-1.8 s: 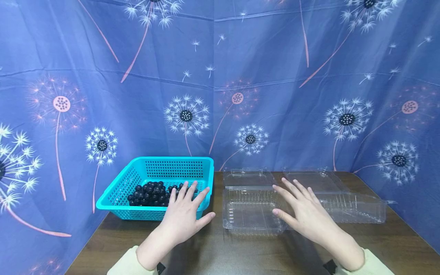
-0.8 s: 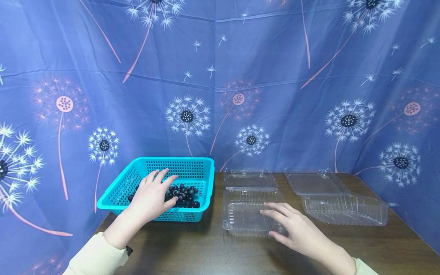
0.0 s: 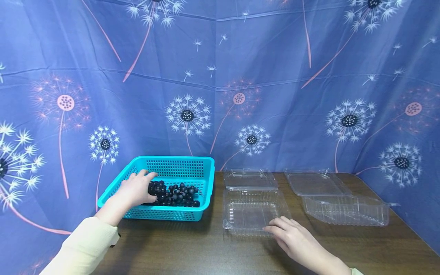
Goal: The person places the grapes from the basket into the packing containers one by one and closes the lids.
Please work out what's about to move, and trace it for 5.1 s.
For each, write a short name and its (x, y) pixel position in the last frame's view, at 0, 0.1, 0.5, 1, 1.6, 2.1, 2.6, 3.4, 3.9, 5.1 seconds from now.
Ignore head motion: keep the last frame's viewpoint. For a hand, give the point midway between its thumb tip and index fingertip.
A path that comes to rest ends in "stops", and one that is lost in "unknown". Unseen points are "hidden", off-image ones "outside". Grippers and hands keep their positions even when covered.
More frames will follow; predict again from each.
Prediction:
bunch of glossy black grapes: (155, 192) (155, 192) (154, 191) (156, 191) (156, 190) (156, 189) (157, 183) (157, 174) (163, 165) (193, 154)
left hand: (160, 187) (159, 187) (157, 190) (160, 190) (160, 188) (161, 184) (163, 177) (161, 163) (169, 152) (201, 141)

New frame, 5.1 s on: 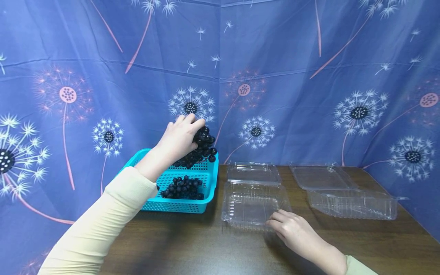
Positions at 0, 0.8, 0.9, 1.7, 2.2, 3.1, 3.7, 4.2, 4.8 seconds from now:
bunch of glossy black grapes: (197, 149) (219, 151) (222, 152) (240, 159) (249, 168) (257, 177) (258, 180) (260, 184) (262, 193)
left hand: (205, 135) (226, 137) (228, 138) (245, 146) (256, 157) (264, 168) (265, 171) (270, 176) (276, 185)

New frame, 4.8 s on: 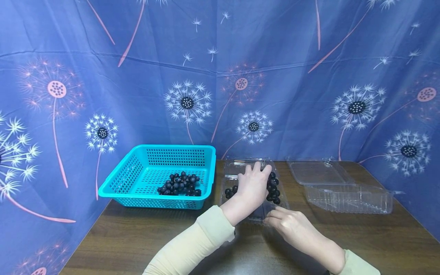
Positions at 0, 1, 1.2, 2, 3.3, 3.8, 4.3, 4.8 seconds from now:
bunch of glossy black grapes: (260, 189) (255, 198) stops
left hand: (274, 181) (278, 190) (279, 191) (283, 193) (270, 190) (261, 197) (251, 203) (238, 210)

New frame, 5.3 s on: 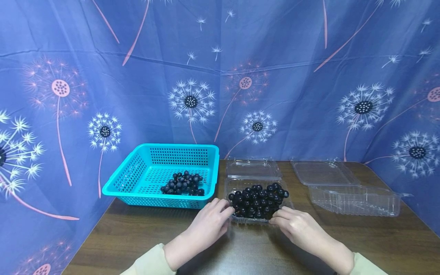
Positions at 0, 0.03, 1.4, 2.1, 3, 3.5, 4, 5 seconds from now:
right hand: (279, 225) (279, 225) (288, 178) (283, 152) (284, 148) (286, 152) (288, 160) (285, 169)

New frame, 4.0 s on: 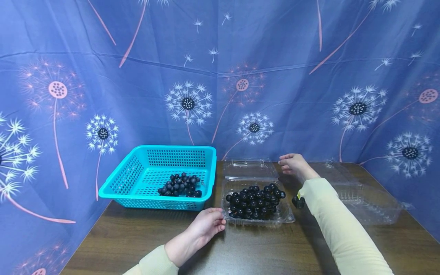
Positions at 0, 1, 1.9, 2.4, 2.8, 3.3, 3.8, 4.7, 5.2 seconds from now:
right hand: (285, 161) (282, 169) (280, 171) (281, 171) (282, 170) (282, 167) (283, 166) stops

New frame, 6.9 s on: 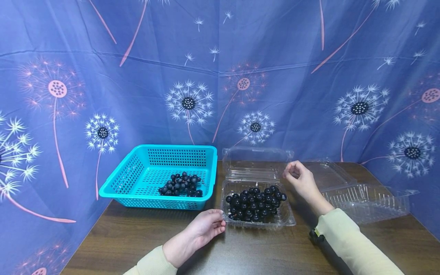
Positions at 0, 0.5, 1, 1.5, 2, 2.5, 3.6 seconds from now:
clear plastic clamshell container: (256, 191) (256, 193) (256, 196) (256, 198) stops
right hand: (291, 173) (292, 177) (293, 181) (294, 185) (295, 188) (297, 191) (297, 196)

